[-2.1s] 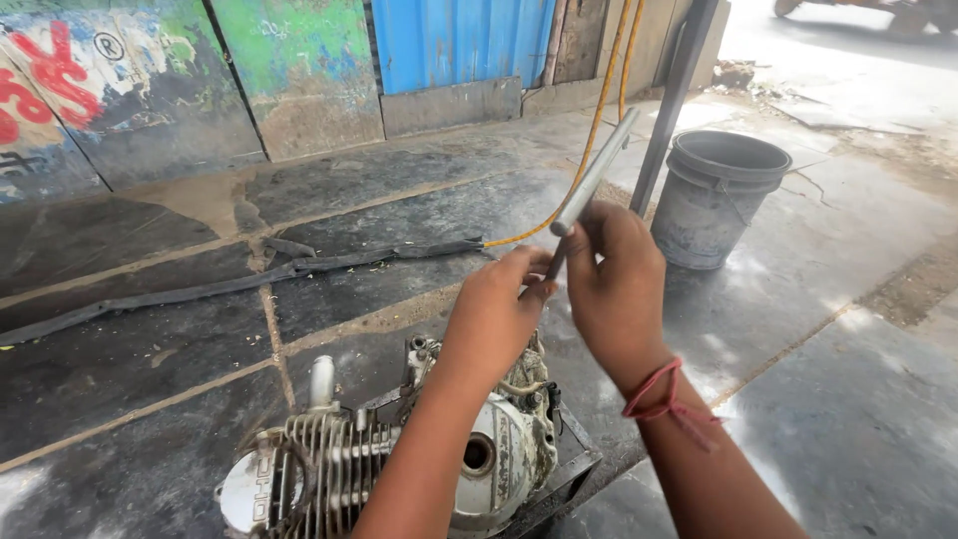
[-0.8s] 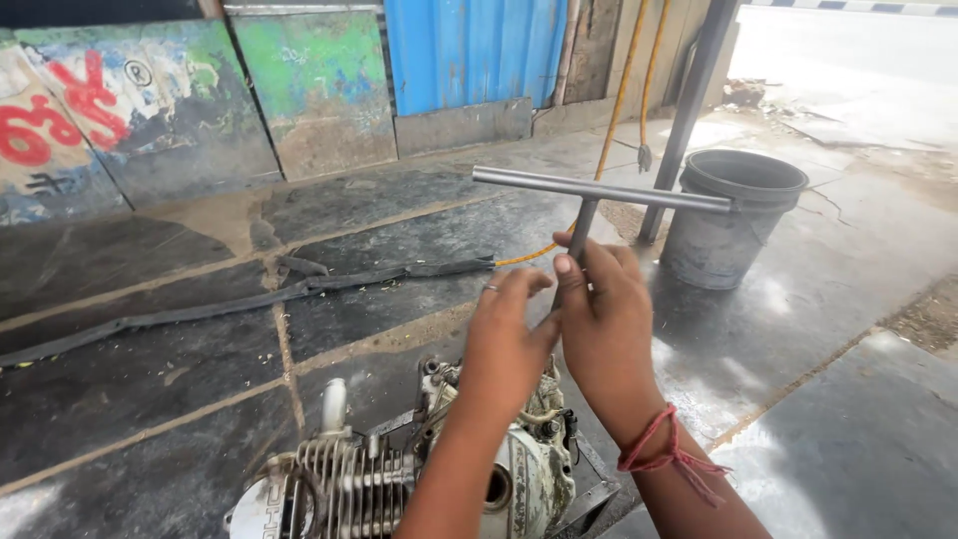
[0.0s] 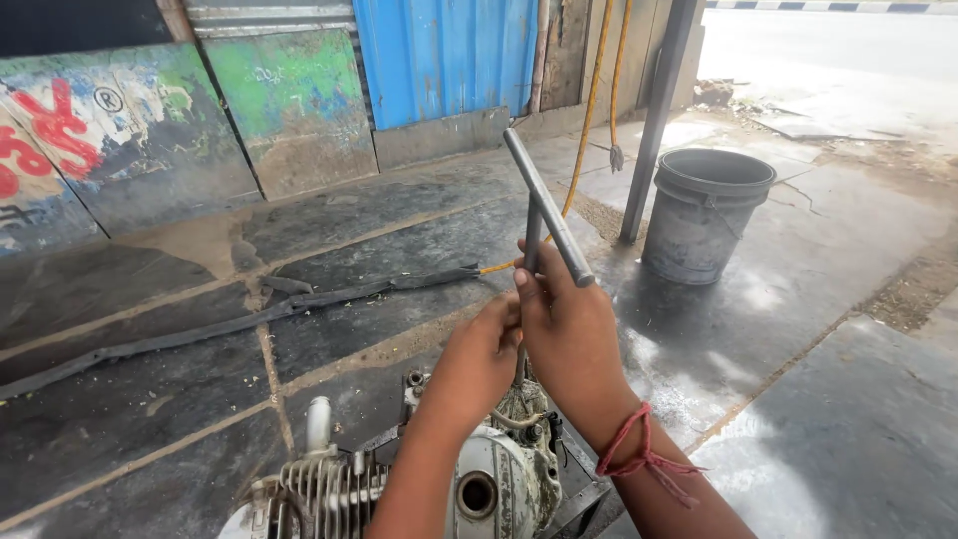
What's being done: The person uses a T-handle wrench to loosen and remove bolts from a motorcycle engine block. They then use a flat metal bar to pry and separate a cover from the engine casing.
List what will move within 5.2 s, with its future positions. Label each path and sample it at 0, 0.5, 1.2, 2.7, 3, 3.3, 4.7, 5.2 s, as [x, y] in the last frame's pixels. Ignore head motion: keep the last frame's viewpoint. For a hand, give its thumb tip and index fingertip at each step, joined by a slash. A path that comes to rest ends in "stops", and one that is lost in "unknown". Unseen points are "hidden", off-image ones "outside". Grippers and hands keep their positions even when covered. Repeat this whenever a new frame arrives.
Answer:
metal T-handle wrench: [531, 247] [558, 258] [551, 282] [559, 303] [590, 288] [605, 274] outside outside
left hand: [526, 343]/[533, 294] [523, 333]/[504, 303] [526, 357]/[514, 319] [518, 381]/[508, 353] [497, 381]/[506, 374] [501, 382]/[503, 377] unknown
right hand: [516, 276]/[519, 253] [525, 266]/[534, 244] [503, 269]/[519, 247] [530, 236]/[551, 222] [542, 273]/[555, 289] [550, 259]/[580, 305] [686, 412]/[673, 407] [775, 465]/[718, 489]

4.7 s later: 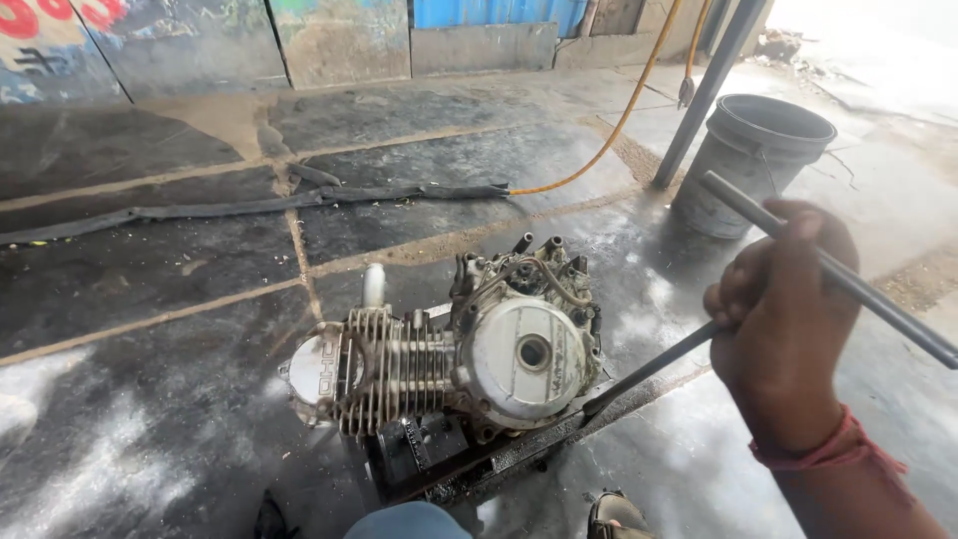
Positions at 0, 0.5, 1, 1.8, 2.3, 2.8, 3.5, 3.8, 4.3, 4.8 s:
metal T-handle wrench: [711, 329] [713, 324] [723, 333] [714, 363] [727, 351] [760, 366] [729, 341] [736, 369] [727, 336] [720, 346]
right hand: [802, 214]/[778, 225] [879, 239]/[810, 276] [912, 261]/[823, 289] [900, 281]/[870, 343] [810, 302]/[741, 293] [829, 312]/[781, 275] [723, 357]/[719, 340] [687, 353]/[676, 342] [686, 346]/[699, 334] [686, 354]/[689, 329]

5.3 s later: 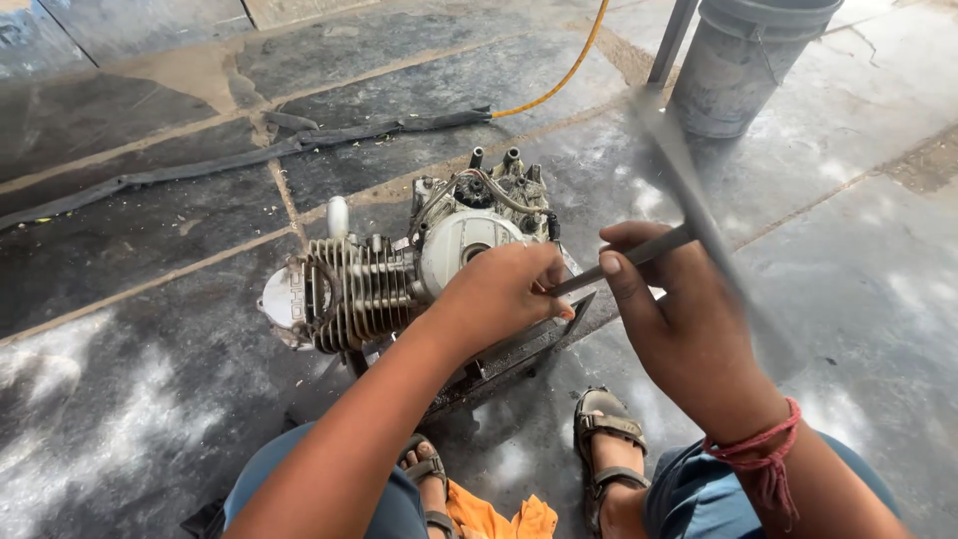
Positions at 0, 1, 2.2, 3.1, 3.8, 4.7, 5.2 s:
metal T-handle wrench: [636, 255] [649, 255] [615, 273] [629, 260] [622, 261] [616, 268] [621, 255]
left hand: [565, 306]/[565, 277] [544, 309]/[567, 287] [559, 321]/[547, 285] [541, 305]/[562, 281] [559, 319]/[544, 277] [552, 317]/[552, 298] [551, 309]/[565, 281]
right hand: [605, 261]/[613, 240] [620, 260]/[629, 234] [631, 255]/[634, 226] [640, 239]/[633, 209] [634, 236]/[633, 210] [628, 239]/[616, 217] [629, 239]/[612, 208]

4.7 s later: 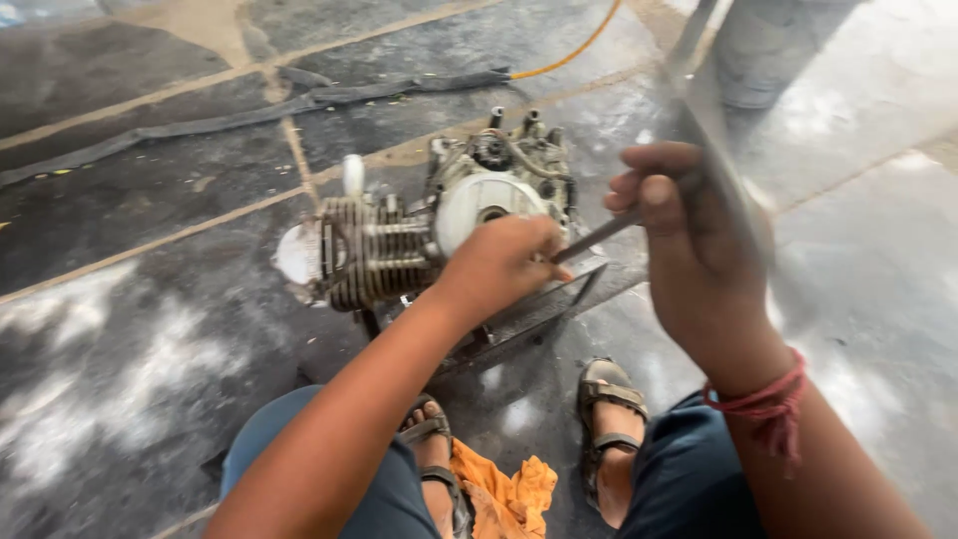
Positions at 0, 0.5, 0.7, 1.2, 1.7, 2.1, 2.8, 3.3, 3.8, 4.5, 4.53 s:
metal T-handle wrench: [629, 219] [635, 206] [606, 204] [606, 194] [626, 181] [639, 172] [602, 153] [662, 238] [610, 257] [678, 241] [677, 242]
left hand: [562, 272]/[562, 252] [561, 264]/[577, 237] [566, 263]/[559, 235] [550, 255]/[565, 237] [538, 254]/[553, 228] [533, 246]/[544, 217] [543, 252]/[559, 231] [566, 270]/[586, 244] [562, 278]/[582, 256] [563, 267]/[576, 247] [561, 269]/[575, 248]
right hand: [642, 183]/[631, 162] [643, 182]/[627, 150] [633, 176]/[614, 163] [656, 158]/[628, 118] [539, 281]/[542, 258] [536, 280]/[546, 275] [589, 246]/[593, 198] [585, 224]/[591, 219] [577, 276]/[581, 252] [591, 230]/[597, 214] [588, 235]/[594, 215]

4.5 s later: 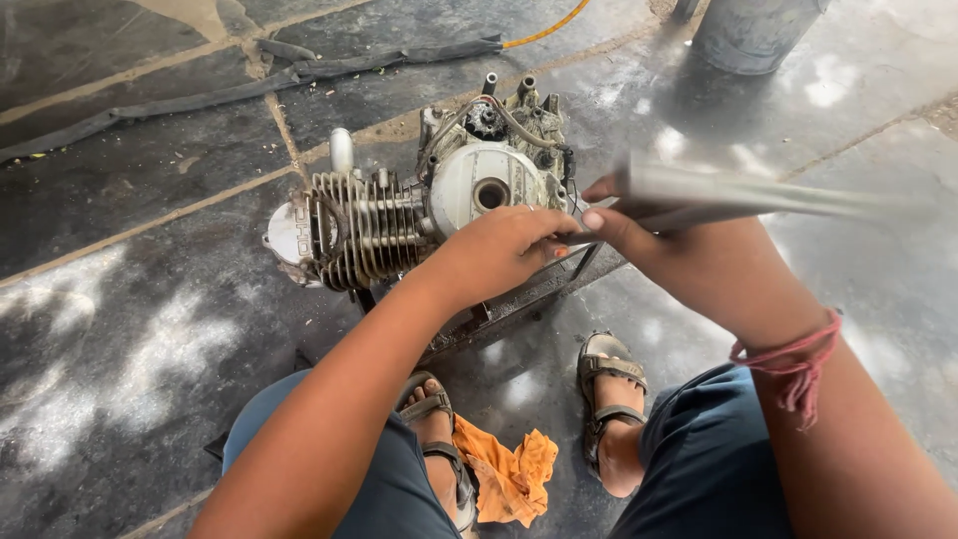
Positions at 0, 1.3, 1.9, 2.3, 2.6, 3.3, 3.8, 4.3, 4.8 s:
metal T-handle wrench: [681, 217] [685, 193] [677, 185] [671, 186] [665, 183] [673, 182] [661, 165] [610, 151] [583, 145]
left hand: [560, 247]/[574, 226] [578, 241]/[587, 220] [583, 238]/[595, 210] [587, 260]/[591, 203] [577, 239]/[579, 212] [588, 241]/[592, 213] [579, 235]/[592, 202] [565, 218]/[562, 174] [573, 211]/[567, 190]
right hand: [590, 210]/[595, 189] [579, 188]/[599, 162] [572, 176]/[594, 150] [570, 168]/[597, 146] [566, 162]/[589, 149] [573, 154]/[598, 143] [567, 137]/[598, 121] [542, 194]/[557, 149] [629, 167]/[610, 166]

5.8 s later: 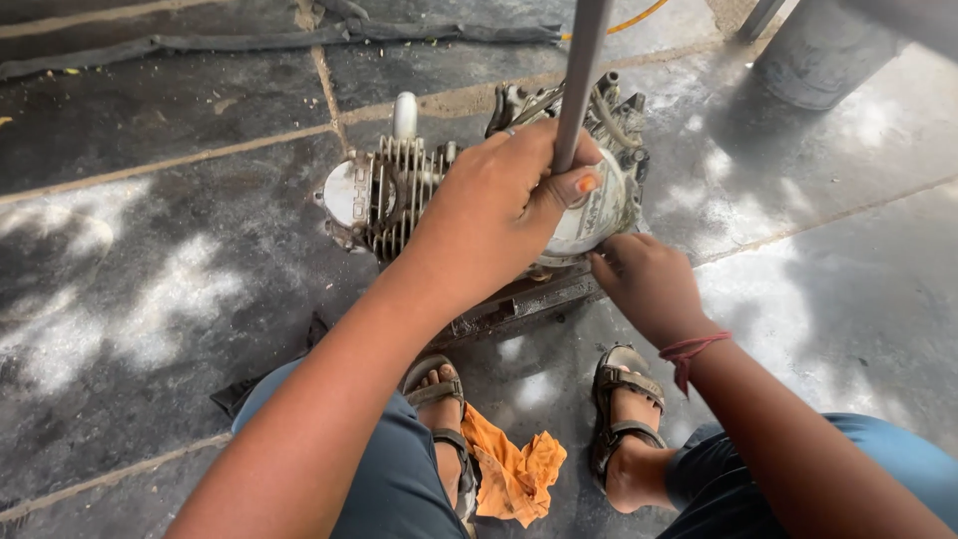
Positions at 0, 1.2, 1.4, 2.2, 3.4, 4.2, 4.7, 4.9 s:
metal T-handle wrench: [579, 82] [615, 76] [622, 75] [534, 70] [586, 32] [441, 48] [471, 77] [494, 78]
left hand: [592, 179]/[583, 157] [597, 192]/[586, 171] [603, 192]/[591, 171] [583, 163]/[574, 154] [587, 133]/[580, 130] [502, 125]/[503, 127] [521, 148]/[518, 150] [529, 151]/[522, 151]
right hand: [596, 260]/[609, 259] [598, 257]/[610, 251] [600, 254]/[613, 253] [597, 271]/[617, 262] [621, 253]/[649, 249] [751, 177]/[710, 198] [796, 162]/[726, 190] [811, 159]/[734, 186]

